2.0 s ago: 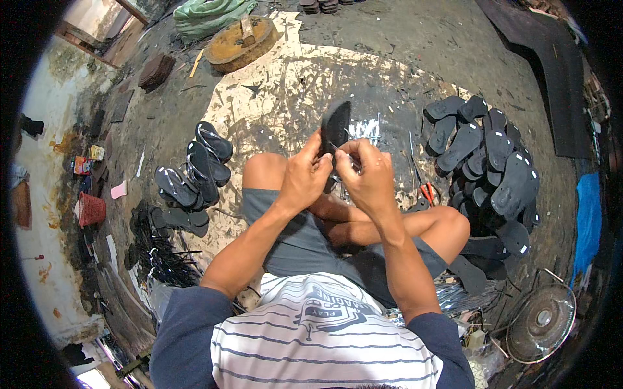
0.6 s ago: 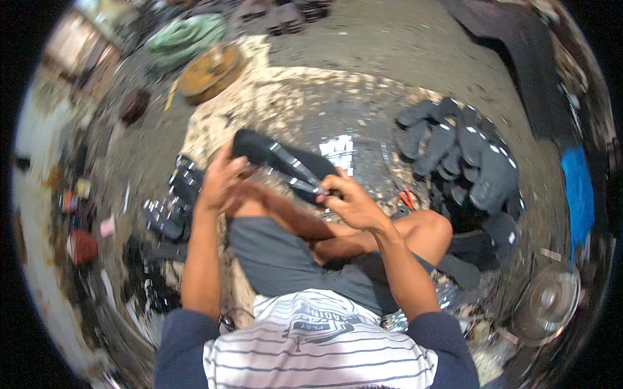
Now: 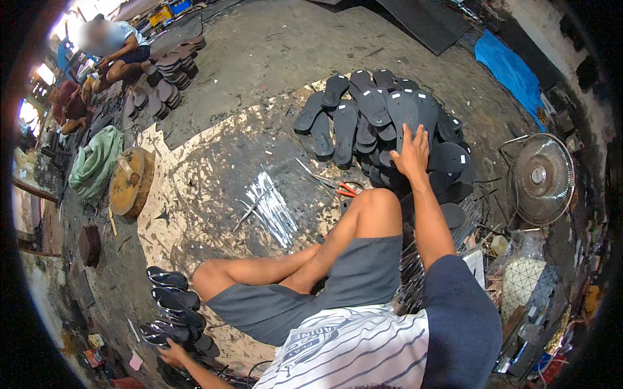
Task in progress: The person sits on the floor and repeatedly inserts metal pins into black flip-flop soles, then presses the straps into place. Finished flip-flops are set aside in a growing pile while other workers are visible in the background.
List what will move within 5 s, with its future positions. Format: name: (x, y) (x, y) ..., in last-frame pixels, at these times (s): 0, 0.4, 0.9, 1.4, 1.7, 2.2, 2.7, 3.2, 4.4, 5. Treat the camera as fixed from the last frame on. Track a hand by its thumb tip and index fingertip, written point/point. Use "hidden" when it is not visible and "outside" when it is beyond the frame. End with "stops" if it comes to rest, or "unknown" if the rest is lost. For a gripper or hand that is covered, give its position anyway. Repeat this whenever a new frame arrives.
black flip-flop sole with white sticker: (404, 119) (219, 236) (252, 302) (252, 308) (252, 308) (252, 308) (252, 308) (256, 304) (214, 256) (214, 250)
silver flip-flop strap: hidden hidden (289, 182) (238, 235) (239, 242) (236, 240) (245, 243) (274, 297) (247, 254) (239, 232)
left hand: (162, 335)/(153, 341) (196, 239)/(178, 227) (224, 297)/(200, 279) (212, 221)/(213, 206) (208, 239)/(207, 227) (216, 240)/(212, 223) (227, 243)/(222, 226) (247, 292)/(229, 271) (231, 257)/(218, 241) (234, 252)/(210, 225)
right hand: (394, 145)/(405, 123) (259, 261)/(239, 238) (288, 201)/(293, 197) (255, 245)/(251, 236) (250, 238)/(247, 231) (249, 240)/(232, 226) (245, 246)/(234, 235) (348, 384)/(330, 379) (238, 254)/(240, 247) (232, 235)/(236, 228)

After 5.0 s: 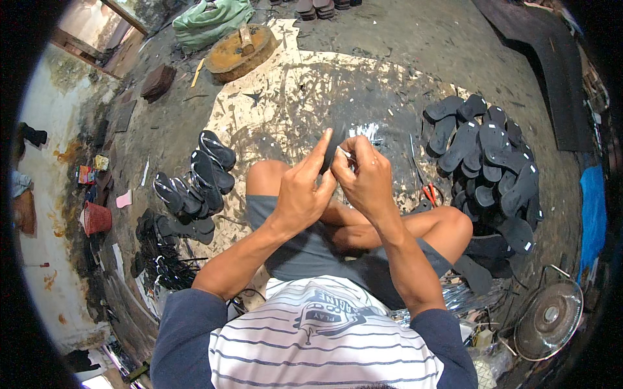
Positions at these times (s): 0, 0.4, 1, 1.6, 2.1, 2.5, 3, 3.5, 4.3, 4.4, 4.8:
black flip-flop sole with white sticker: (331, 154) (333, 142) (334, 145) (343, 140) (345, 139) (347, 141) (332, 138) (376, 155) (323, 169) (326, 169) (319, 161)
silver flip-flop strap: (347, 157) (340, 145) hidden hidden hidden (353, 175) (379, 105) (388, 149) (351, 206) (348, 212) (339, 205)
left hand: (329, 170)/(329, 130) (327, 156)/(328, 120) (326, 161)/(330, 122) (329, 160)/(340, 119) (331, 158)/(337, 119) (334, 160)/(339, 121) (304, 136)/(305, 125) (337, 152)/(334, 137) (324, 158)/(326, 146) (330, 163)/(329, 151) (332, 160)/(328, 151)
right hand: (339, 154)/(347, 151) (340, 149)/(344, 149) (335, 150)/(343, 151) (337, 150)/(344, 145) (344, 148)/(352, 150) (355, 149)/(358, 145) (351, 172)/(326, 171) (381, 152)/(362, 164) (379, 150)/(386, 145) (364, 156)/(366, 151) (347, 163)/(353, 153)

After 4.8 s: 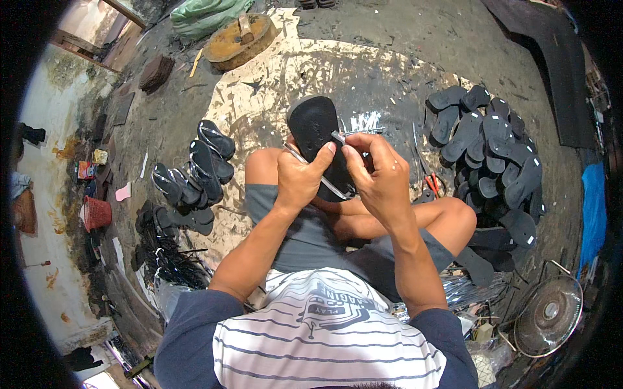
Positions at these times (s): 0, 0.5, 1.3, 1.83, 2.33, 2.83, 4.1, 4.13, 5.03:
black flip-flop sole with white sticker: (320, 146) (324, 142) (328, 142) (326, 140) (329, 141) (335, 142) (325, 164) (323, 166) (338, 173)
silver flip-flop strap: (341, 193) (339, 187) (338, 177) (339, 176) (338, 181) (340, 186) (340, 207) (331, 217) (331, 229)
left hand: (333, 146)/(329, 138) (335, 150)/(331, 139) (335, 154)/(327, 136) (334, 153)/(328, 135) (336, 151)/(329, 135) (340, 152)/(334, 135) (326, 155)/(324, 133) (322, 154)/(321, 131) (340, 158)/(334, 125)
right hand: (349, 149)/(355, 138) (347, 146)/(357, 142) (343, 142)/(351, 138) (344, 141)/(350, 136) (343, 139)/(349, 135) (353, 138)/(358, 134) (352, 142)/(351, 140) (358, 141)/(353, 139) (368, 145)/(369, 133)

